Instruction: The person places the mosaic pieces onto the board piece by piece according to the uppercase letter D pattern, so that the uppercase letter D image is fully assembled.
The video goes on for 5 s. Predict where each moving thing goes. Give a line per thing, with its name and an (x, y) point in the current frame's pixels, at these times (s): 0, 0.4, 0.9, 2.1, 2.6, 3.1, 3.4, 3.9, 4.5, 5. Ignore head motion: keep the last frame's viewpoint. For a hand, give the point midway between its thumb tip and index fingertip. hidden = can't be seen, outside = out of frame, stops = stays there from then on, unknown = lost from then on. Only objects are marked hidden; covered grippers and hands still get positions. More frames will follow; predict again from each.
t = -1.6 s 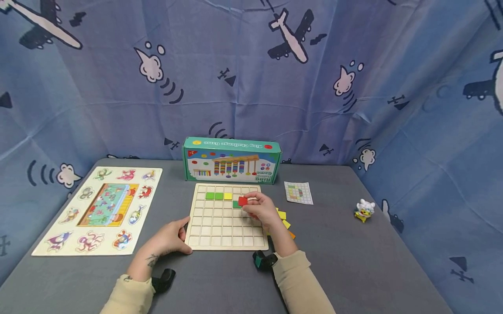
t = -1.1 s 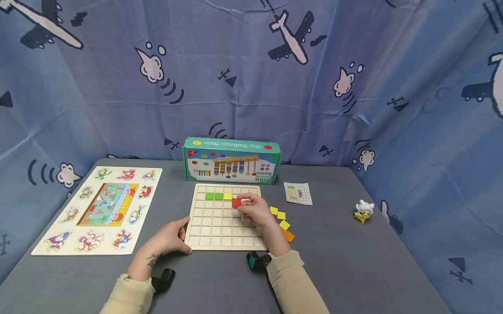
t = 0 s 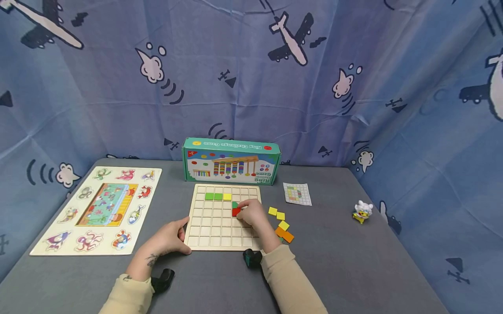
green quarter-circle tile: (282, 241) (282, 241) (282, 241) (277, 241) (276, 240) (265, 225) (257, 214) (240, 207) (236, 215) (236, 220)
right hand: (246, 212) (246, 212) (259, 202) (284, 237) (284, 241) (285, 236) (264, 214) (246, 207) (245, 214) (246, 218)

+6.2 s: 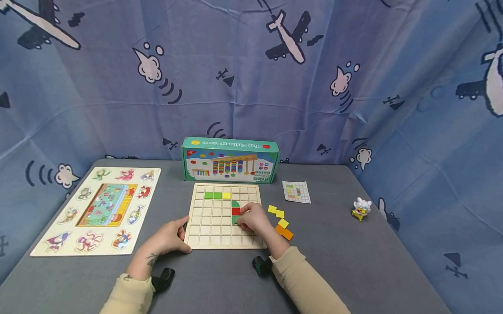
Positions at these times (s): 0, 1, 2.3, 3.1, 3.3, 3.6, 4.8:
yellow quarter-circle tile: (268, 230) (268, 230) (267, 229) (267, 229) (266, 226) (256, 214) (225, 227)
right hand: (247, 217) (274, 204) (275, 229) (278, 231) (275, 225) (261, 210) (236, 226)

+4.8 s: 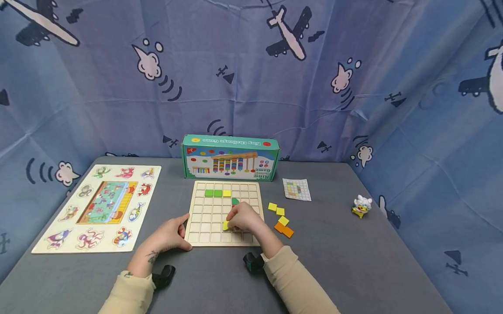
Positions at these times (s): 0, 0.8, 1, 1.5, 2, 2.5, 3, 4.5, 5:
right hand: (237, 224) (236, 224) (236, 224) (236, 224) (238, 221) (244, 225) (240, 226) (297, 220) (297, 233)

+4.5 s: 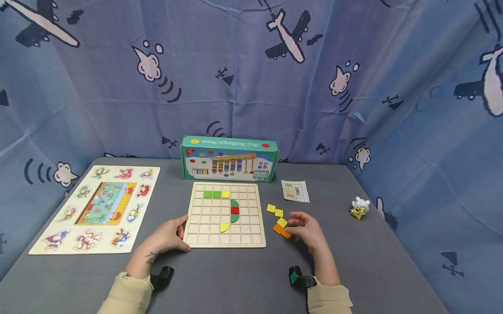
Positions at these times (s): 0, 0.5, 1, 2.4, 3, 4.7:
orange square tile: (286, 234) (285, 233) (287, 226) (216, 224) (214, 228) (215, 228)
right hand: (295, 221) (296, 234) (295, 229) (225, 224) (226, 229) (288, 232)

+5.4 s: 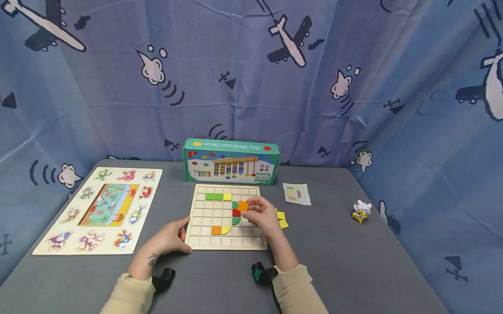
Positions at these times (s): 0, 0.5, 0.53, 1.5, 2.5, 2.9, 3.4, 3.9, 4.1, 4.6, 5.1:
orange square tile: (243, 206) (216, 213) (215, 213) (206, 229) stops
yellow square tile: (283, 224) (283, 224) (283, 224) (283, 224) (283, 224) (283, 224) (282, 222) (282, 216) (276, 205) (242, 196) (212, 206)
right hand: (253, 208) (227, 213) (226, 214) (217, 232) (280, 204) (291, 213) (292, 225) (290, 218) (283, 208) (251, 197) (221, 207)

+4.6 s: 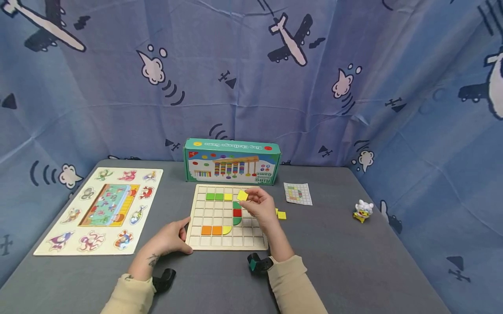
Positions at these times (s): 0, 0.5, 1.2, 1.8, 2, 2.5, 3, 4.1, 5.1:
yellow square tile: (243, 196) (213, 206) (208, 219) stops
yellow square tile: (281, 215) (281, 215) (281, 215) (281, 215) (281, 215) (281, 215) (281, 215) (280, 213) (219, 200)
right hand: (251, 197) (222, 207) (217, 220) (215, 219) (217, 211) (255, 194) (286, 201) (289, 214) (228, 201)

